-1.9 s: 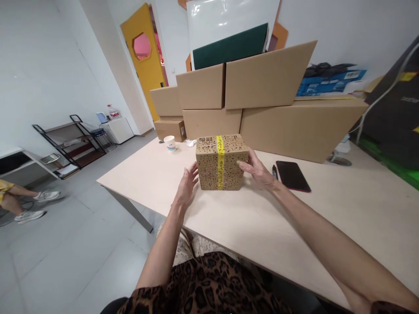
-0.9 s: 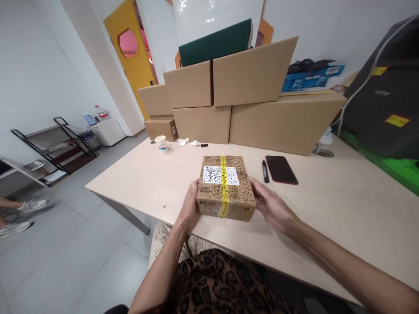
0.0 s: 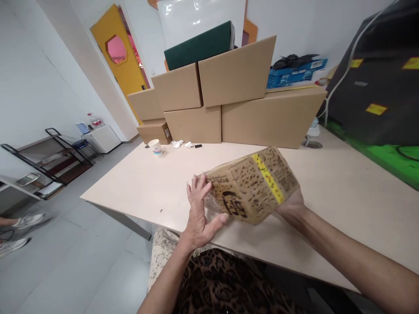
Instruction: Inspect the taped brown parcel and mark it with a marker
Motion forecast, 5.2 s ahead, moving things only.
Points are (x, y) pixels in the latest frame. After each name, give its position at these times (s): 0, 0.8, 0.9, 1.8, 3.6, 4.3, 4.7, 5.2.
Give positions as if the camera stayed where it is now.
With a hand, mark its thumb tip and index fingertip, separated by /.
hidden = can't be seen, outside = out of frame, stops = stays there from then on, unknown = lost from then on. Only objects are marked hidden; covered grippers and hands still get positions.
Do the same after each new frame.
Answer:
brown parcel with yellow tape: (252, 187) (228, 173) (228, 173) (222, 193) (234, 192) (215, 167) stops
black marker pen: (257, 165) (257, 165) (257, 165) (257, 165) (257, 165) (257, 165) (267, 158) (281, 148)
left hand: (224, 214)/(210, 183) (206, 204)/(195, 180) (202, 204)/(193, 180) (211, 207)/(173, 185) (223, 217)/(194, 178) (209, 191)/(184, 159) stops
right hand: (280, 162)/(262, 166) (274, 159)/(254, 164) (274, 159)/(254, 164) (255, 165)/(245, 167) (248, 173)/(244, 175) (272, 161)/(267, 159) (258, 171)/(253, 174) (281, 139)/(279, 145)

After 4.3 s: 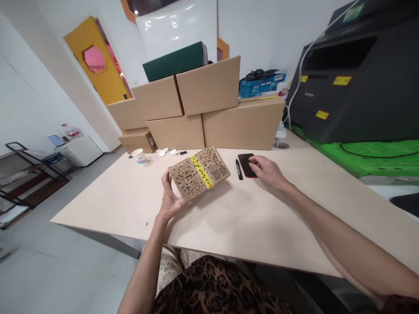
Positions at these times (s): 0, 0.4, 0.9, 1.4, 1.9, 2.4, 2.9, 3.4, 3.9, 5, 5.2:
black marker pen: (239, 169) (245, 163) (254, 152) (233, 154) (235, 162) (241, 168) (242, 167) (242, 170) (241, 167) (252, 155) (243, 165)
right hand: (250, 164)/(246, 162) (240, 174)/(235, 177) (253, 145)/(253, 150) (237, 151)/(229, 152) (218, 166)/(222, 161) (218, 166)/(222, 172) (221, 167)/(225, 174) (221, 172)/(225, 177) (217, 165)/(225, 172) (229, 150)/(235, 160) (220, 162)/(226, 169)

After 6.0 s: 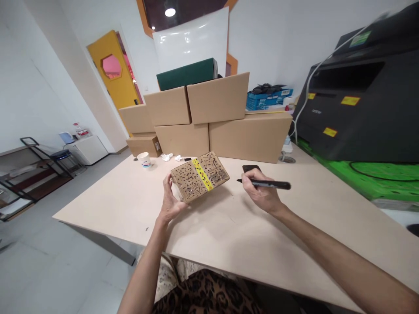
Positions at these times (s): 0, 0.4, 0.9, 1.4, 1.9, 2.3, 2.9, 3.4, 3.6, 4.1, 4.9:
brown parcel with yellow tape: (199, 176) (200, 178) (197, 172) (193, 169) (199, 180) (187, 180) stops
black marker pen: (264, 183) (240, 206) (237, 208) stops
smartphone with red edges: (252, 171) (252, 171) (253, 173) (250, 176) (251, 161) (232, 170) (190, 185) (202, 178) (202, 177) (221, 169) (258, 186)
left hand: (192, 200)/(171, 172) (192, 202)/(170, 171) (190, 196)/(170, 165) (184, 182)/(176, 158) (187, 190)/(185, 166) (179, 191)/(165, 174) (212, 187)/(215, 180) (216, 179)/(216, 173) (215, 179)/(216, 174) (214, 184)/(213, 171) (185, 198)/(191, 192)
right hand: (243, 177)/(245, 183) (243, 200)/(231, 202) (244, 181)/(260, 171) (246, 178)/(257, 176) (256, 163)/(257, 161) (243, 170)/(243, 155) (213, 178)/(217, 159) (213, 174)/(218, 157) (214, 172)/(219, 156) (234, 166)/(236, 157) (260, 182)/(267, 181)

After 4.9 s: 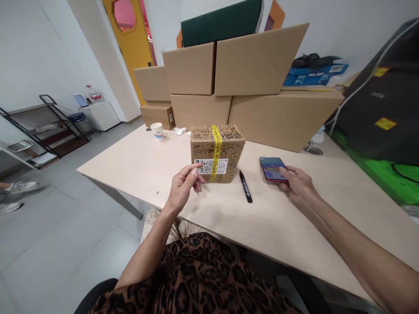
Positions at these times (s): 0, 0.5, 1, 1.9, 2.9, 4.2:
left hand: (199, 169)/(204, 166) (195, 172)/(198, 169) (191, 174)/(194, 170) (201, 177)/(190, 158) (192, 169)/(193, 157) (198, 151)/(189, 147)
right hand: (275, 166)/(283, 167) (275, 176)/(279, 173) (264, 178)/(268, 172) (237, 172)/(230, 156) (240, 159)/(230, 156) (241, 158)/(239, 156)

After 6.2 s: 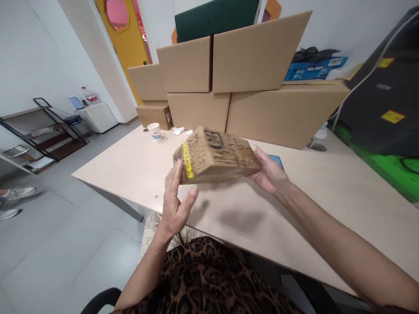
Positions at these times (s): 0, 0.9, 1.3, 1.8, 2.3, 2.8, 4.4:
brown parcel with yellow tape: (216, 157) (237, 182) (229, 177) (217, 157) (217, 158) (230, 164) (236, 177)
left hand: (197, 189)/(184, 161) (199, 186)/(201, 162) (197, 182)/(190, 156) (195, 180)/(188, 160) (182, 183)/(187, 167) (227, 213)/(217, 179) (241, 212)/(227, 173)
right hand: (251, 147)/(238, 151) (256, 152)/(242, 152) (267, 143)/(251, 141) (266, 140)/(254, 143) (272, 140)/(252, 143) (258, 147)/(244, 150) unknown

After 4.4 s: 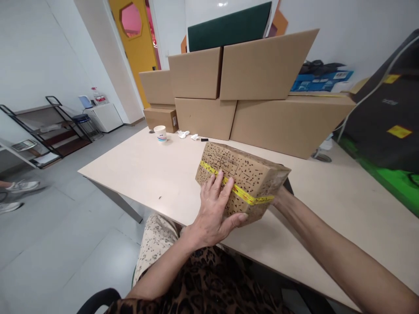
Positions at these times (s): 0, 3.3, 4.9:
brown parcel with yellow tape: (241, 181) (223, 159) (224, 156)
left hand: (244, 217)/(232, 177) (207, 179)/(191, 137) (207, 180)/(191, 137)

